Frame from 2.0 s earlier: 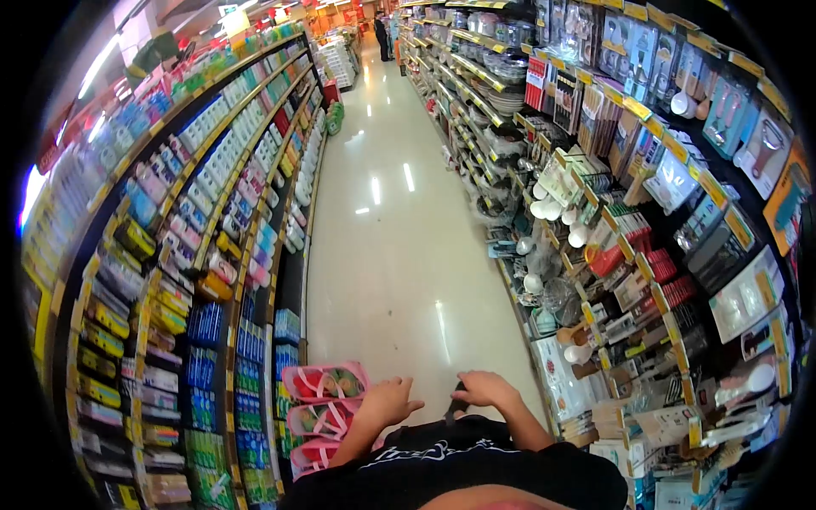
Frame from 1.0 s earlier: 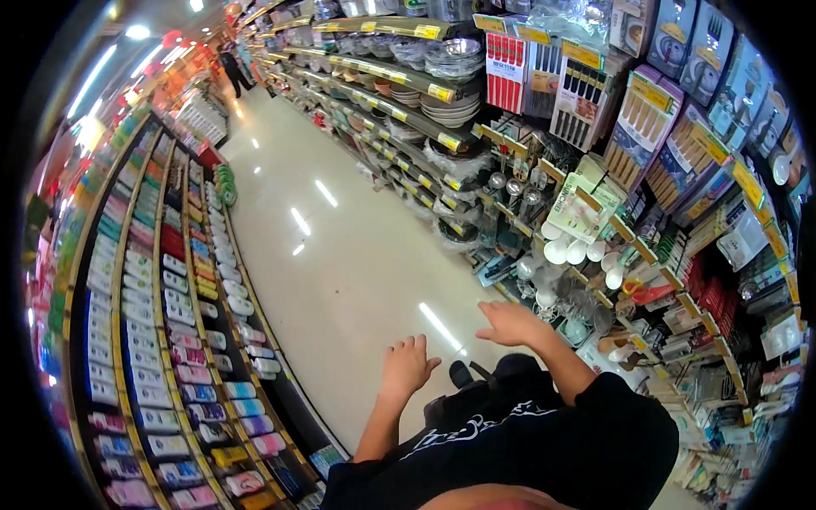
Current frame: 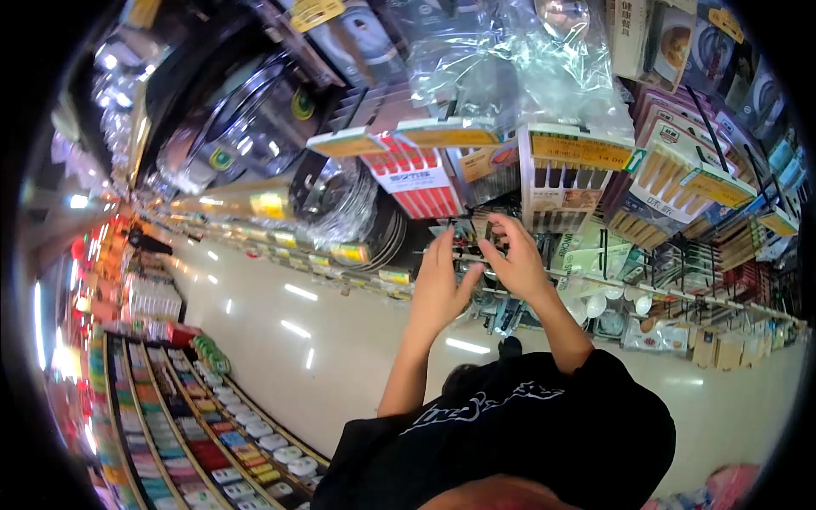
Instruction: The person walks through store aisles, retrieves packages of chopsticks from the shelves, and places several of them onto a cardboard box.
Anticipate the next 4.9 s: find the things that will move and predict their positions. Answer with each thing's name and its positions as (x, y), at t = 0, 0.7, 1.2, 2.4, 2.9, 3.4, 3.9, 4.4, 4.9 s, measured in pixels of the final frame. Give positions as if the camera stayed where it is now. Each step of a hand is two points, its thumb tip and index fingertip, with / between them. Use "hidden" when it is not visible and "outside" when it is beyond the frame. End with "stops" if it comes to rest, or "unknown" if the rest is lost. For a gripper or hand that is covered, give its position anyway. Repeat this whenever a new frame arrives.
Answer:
pack of steel chopsticks with orange label: (485, 163) (465, 166) (448, 196) outside (717, 503) hidden hidden hidden hidden
left hand: (478, 269)/(452, 232) (456, 200)/(452, 190) (405, 224)/(415, 214) (621, 498)/(638, 489) (692, 487)/(695, 490) unknown
right hand: (484, 244)/(494, 216) (483, 226)/(513, 211) (449, 261)/(470, 244) outside/(608, 508) outside unknown

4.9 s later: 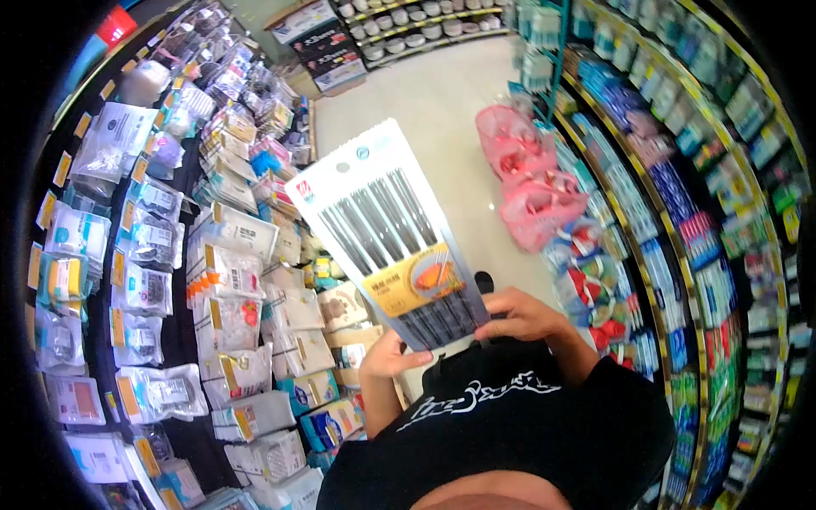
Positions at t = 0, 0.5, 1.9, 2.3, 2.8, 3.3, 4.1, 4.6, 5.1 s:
pack of steel chopsticks with orange label: (395, 249) (338, 68) (311, 14) outside (303, 2) stops
left hand: (427, 357)/(432, 324) (362, 123)/(364, 114) (312, 22)/(311, 24) (306, 9)/(306, 10) (301, 10)/(303, 10) (297, 6)/(298, 7) stops
right hand: (480, 337)/(467, 326) (391, 104)/(385, 103) (323, 19)/(325, 21) (315, 6)/(320, 7) (308, 5)/(310, 5) outside outside outside outside

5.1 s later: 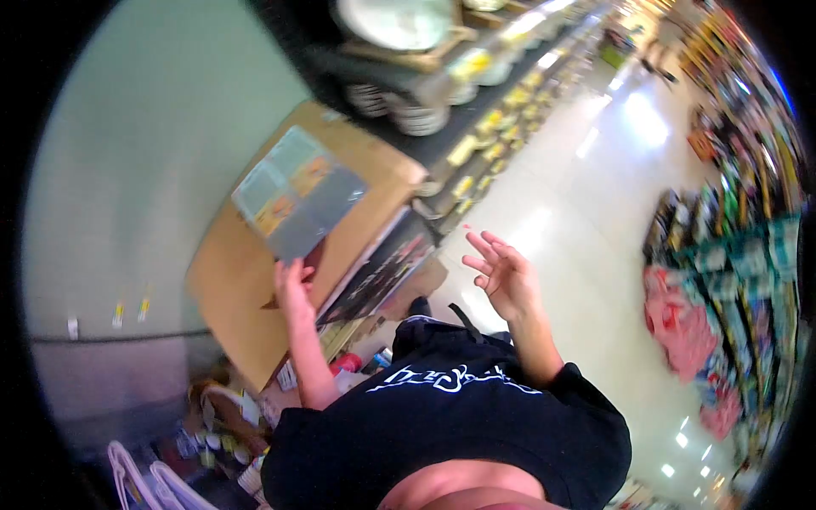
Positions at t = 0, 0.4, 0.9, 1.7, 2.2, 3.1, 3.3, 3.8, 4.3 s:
left hand: (296, 260)/(288, 257) (523, 206)/(510, 193) (708, 336)/(708, 337) (711, 459)/(707, 460) (698, 496)/(697, 494) (718, 493)/(717, 491) (717, 492)/(715, 490) (723, 493)/(723, 490) (723, 489)/(724, 486)
right hand: (497, 245)/(481, 234) (672, 357)/(667, 341) (677, 443)/(677, 437) (693, 471)/(684, 481) (691, 506)/outside (715, 493)/(711, 495) (712, 494)/(708, 495) (721, 494)/(720, 495) (717, 499)/(714, 501)

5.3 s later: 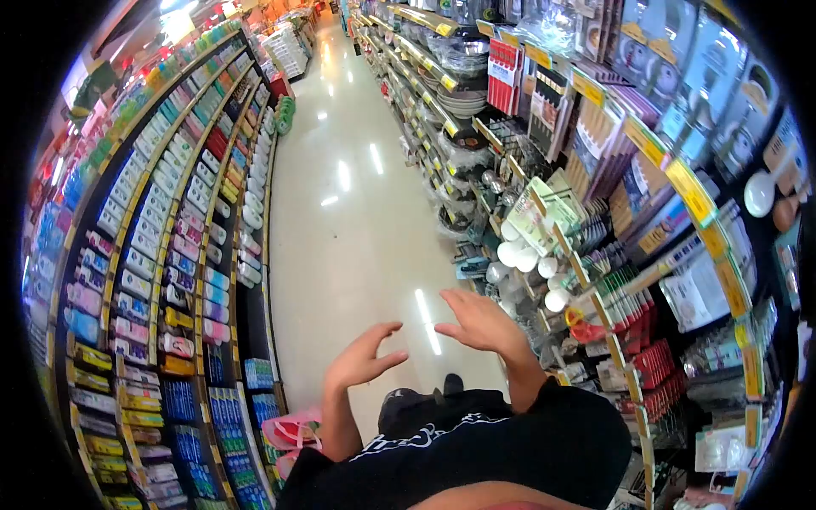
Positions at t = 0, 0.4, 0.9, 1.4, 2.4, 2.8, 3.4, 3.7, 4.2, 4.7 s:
pack of red chopsticks: (502, 76) (502, 76) (502, 76) (502, 76) (503, 92) (506, 91) (496, 87) (498, 85) (415, 117) (478, 222)
left hand: (403, 356)/(397, 328) (353, 299)/(334, 289) (418, 151)/(424, 136) (494, 98)/(499, 80) (472, 93)/(483, 89) (475, 91)/(483, 90) (465, 89)/(472, 91) (461, 100)/(470, 103) (444, 116)/(455, 114) (426, 208)/(433, 215)
right hand: (442, 329)/(449, 298) (442, 198)/(461, 172) (467, 119)/(501, 108) (507, 107)/(537, 113) (500, 114)/(510, 119) (498, 117)/(507, 123) (496, 126)/(512, 137) (467, 103)/(483, 108) (451, 122)/(458, 117) (417, 220)/(420, 228)

